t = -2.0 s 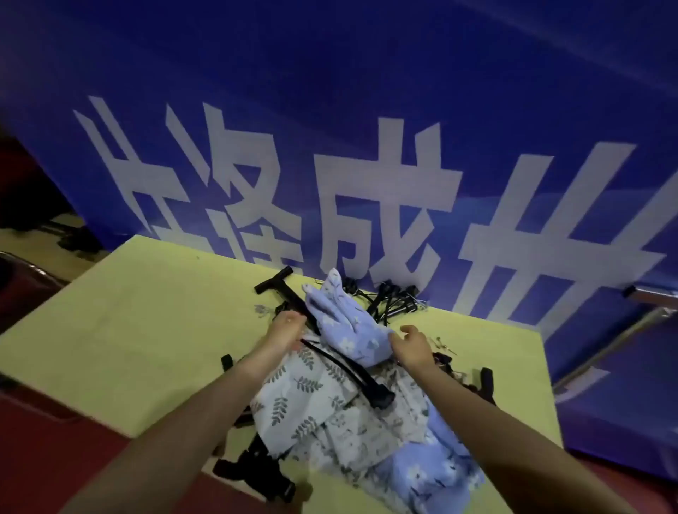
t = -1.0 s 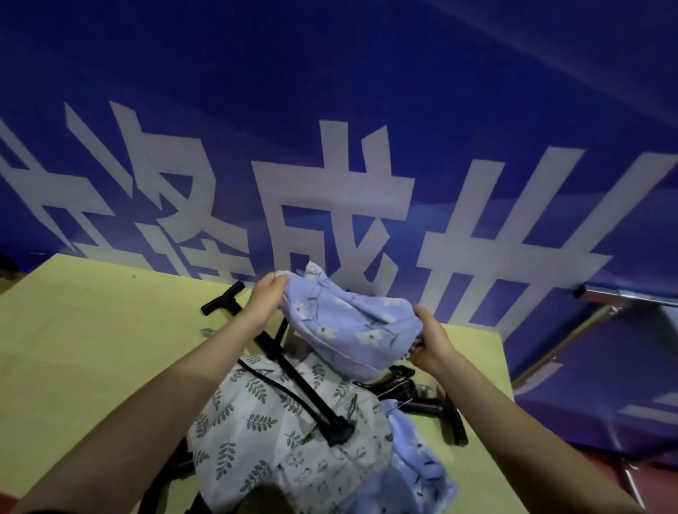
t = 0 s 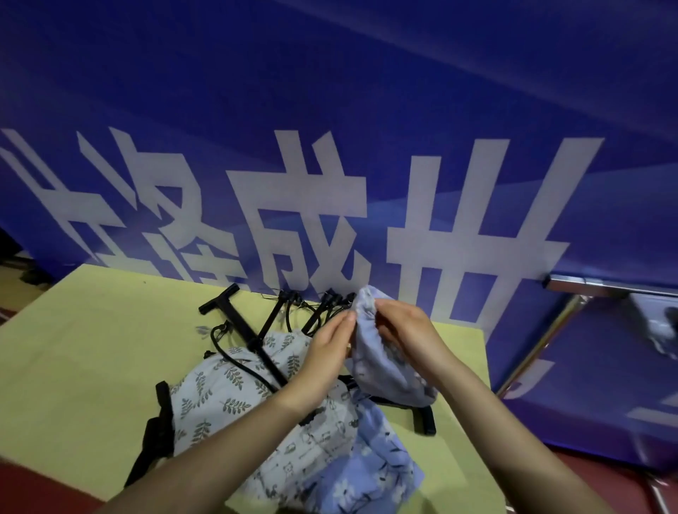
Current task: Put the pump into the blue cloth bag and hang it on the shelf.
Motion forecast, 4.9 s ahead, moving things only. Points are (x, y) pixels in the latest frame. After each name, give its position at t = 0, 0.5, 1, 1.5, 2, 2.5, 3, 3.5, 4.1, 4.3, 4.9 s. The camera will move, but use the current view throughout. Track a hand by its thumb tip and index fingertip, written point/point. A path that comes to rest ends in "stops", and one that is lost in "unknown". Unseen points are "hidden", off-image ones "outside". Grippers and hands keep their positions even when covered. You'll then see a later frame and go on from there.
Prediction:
blue floral drawstring bag: (381, 358) (351, 385) (332, 375) (339, 470) (350, 438) (345, 400) (339, 395) (342, 408) (342, 422) (337, 418) (333, 408)
left hand: (354, 314)/(371, 307) (319, 321)/(337, 322) (302, 333)/(322, 333) (321, 395)/(310, 338) (300, 359)/(309, 374) (294, 351)/(304, 363) (289, 339)/(304, 347) (293, 353)/(304, 352) (316, 371)/(315, 391) (304, 360)/(308, 380) (304, 349)/(299, 365)
right hand: (369, 301)/(363, 313) (345, 324)/(334, 317) (349, 357)/(339, 357) (345, 364)/(327, 373) (365, 401)/(369, 393) (378, 385)/(375, 380) (360, 392)/(376, 404) (394, 397)/(397, 400) (417, 362)/(407, 353) (387, 363)/(383, 367) (358, 355)/(361, 358)

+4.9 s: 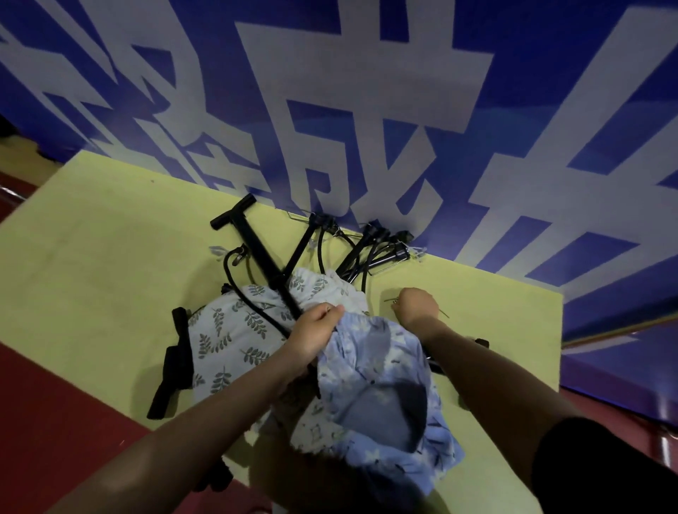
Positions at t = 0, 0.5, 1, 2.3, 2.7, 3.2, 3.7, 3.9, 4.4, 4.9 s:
blue floral drawstring bag: (374, 384) (374, 378) (372, 403) (404, 427) (348, 423) (355, 426) (345, 391) (336, 410) (355, 423) (355, 423)
black hand pump: (279, 284) (279, 284) (279, 284) (279, 284) (279, 284) (273, 284) (274, 216) (299, 229) (330, 217) (335, 201)
small metal inflation needle: (391, 301) (386, 273) (387, 399) hidden hidden hidden hidden hidden hidden hidden
left hand: (342, 307)/(335, 325) (340, 307)/(348, 326) (352, 351)/(350, 342) (310, 358)/(310, 380) (250, 369)/(257, 368) (236, 351)/(246, 367) (248, 295)/(266, 312) (252, 274)/(272, 286) (243, 155)/(272, 178) (242, 174)/(272, 180)
right hand: (401, 306)/(404, 308) (391, 271)/(387, 282) (394, 398)/(394, 409) (500, 437)/(529, 470) (365, 355)/(376, 377) (277, 317)/(291, 334) (308, 280)/(320, 284) (338, 299)/(346, 302) (431, 322)/(431, 328) (607, 302)/(547, 320)

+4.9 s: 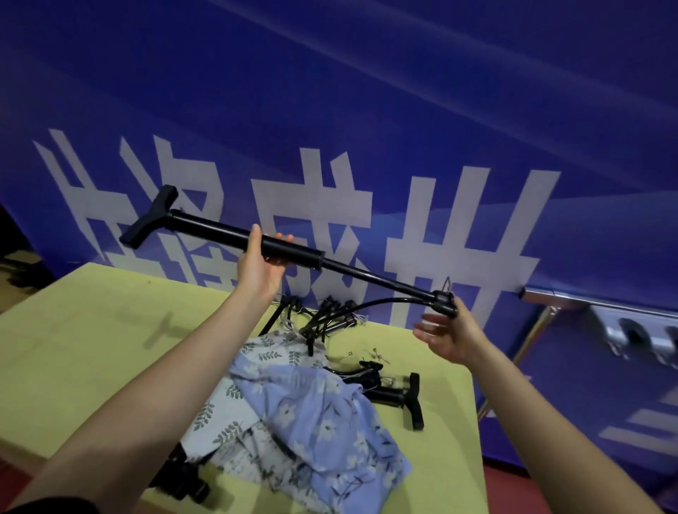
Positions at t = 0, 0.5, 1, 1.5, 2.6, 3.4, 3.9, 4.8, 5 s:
black hand pump: (302, 256) (323, 289) (336, 301) (350, 301) (389, 283) (362, 338) (374, 346) (389, 366) (393, 363)
left hand: (261, 229)/(272, 236) (277, 255)/(293, 271) (297, 273)/(298, 282) (336, 280)/(343, 290) (350, 283)/(366, 303) (331, 273)/(322, 268) (347, 285)/(334, 275) (332, 301)/(332, 311) (334, 303)/(334, 311)
right hand: (444, 295)/(423, 312) (466, 322)/(455, 329) (482, 323)/(452, 321) (471, 314)/(442, 312) (397, 325)/(394, 333) (375, 403)/(387, 416) (365, 358)/(369, 365) (393, 378)/(396, 384) (392, 372)/(401, 379)

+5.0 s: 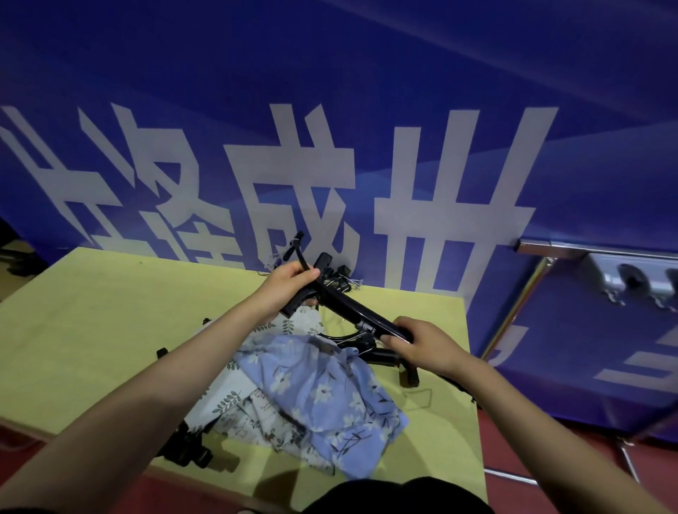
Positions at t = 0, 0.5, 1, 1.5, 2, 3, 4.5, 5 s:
blue floral drawstring bag: (318, 388) (318, 388) (318, 388) (318, 388) (318, 388) (318, 388) (307, 377) (300, 370)
black hand pump: (379, 326) (384, 324) (385, 327) (391, 345) (392, 299) (364, 322) (357, 292) (345, 253)
left hand: (318, 270)/(319, 278) (319, 270)/(317, 268) (315, 273)/(319, 256) (283, 263)/(309, 270) (337, 372)/(348, 402) (313, 347)/(324, 349) (255, 345)/(258, 343) (270, 334)/(265, 338)
right hand: (381, 335)/(391, 341) (385, 327)/(395, 340) (385, 330)/(398, 344) (382, 328)/(383, 358) (383, 284)/(376, 303) (342, 336)/(344, 347) (330, 310)/(336, 322) (310, 272)/(314, 278)

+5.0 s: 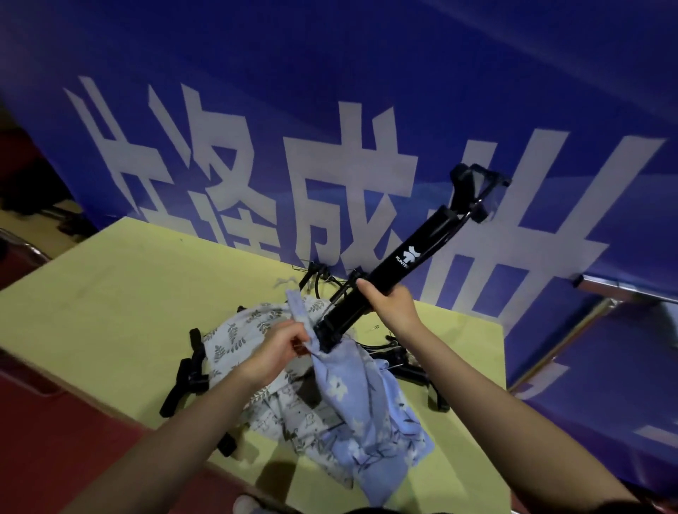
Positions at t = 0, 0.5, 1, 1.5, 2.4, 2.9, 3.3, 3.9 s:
blue floral drawstring bag: (350, 387) (330, 399) (347, 401) (360, 410) (367, 378) (362, 370) (371, 378) (374, 387)
black hand pump: (397, 265) (371, 307) (365, 320) (365, 332) (331, 295) (335, 289) (362, 300) (397, 321)
left hand: (311, 337)/(306, 342) (293, 322)/(301, 335) (324, 325)/(335, 332) (325, 298)/(332, 307) (317, 268)/(318, 274) (339, 291)/(338, 277) (351, 319)/(361, 301) (325, 308)/(331, 333)
right hand: (358, 280)/(361, 286) (331, 356)/(335, 355) (344, 372)/(359, 370) (351, 382)/(363, 377) (380, 332)/(387, 362) (392, 291)/(390, 312) (378, 265)/(377, 299) (395, 288)/(400, 317)

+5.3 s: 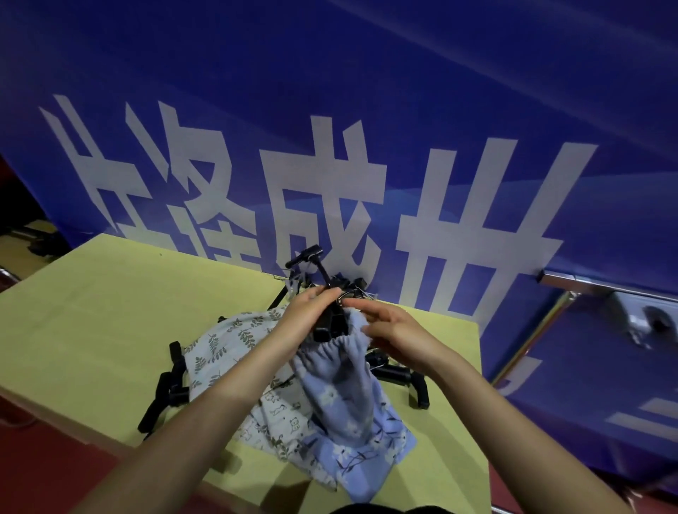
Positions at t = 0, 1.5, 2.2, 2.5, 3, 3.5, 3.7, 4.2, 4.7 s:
blue floral drawstring bag: (339, 382) (347, 389) (358, 387) (362, 397) (368, 381) (364, 376) (370, 377) (373, 374) (378, 372)
black hand pump: (329, 318) (347, 333) (367, 325) (371, 337) (370, 312) (367, 307) (380, 311) stops
left hand: (342, 290)/(341, 297) (359, 305)/(356, 316) (381, 302)/(374, 320) (386, 306)/(373, 330) (340, 274)/(344, 277) (372, 306)/(362, 291) (387, 308)/(377, 296) (372, 292)/(371, 299) (366, 262)/(368, 274)
right hand: (366, 332)/(343, 306) (400, 350)/(400, 359) (396, 289)/(407, 294) (358, 342)/(395, 341) (383, 323)/(382, 307) (414, 292)/(401, 292) (425, 283)/(410, 270) (412, 275)/(399, 265) (416, 297)/(402, 289)

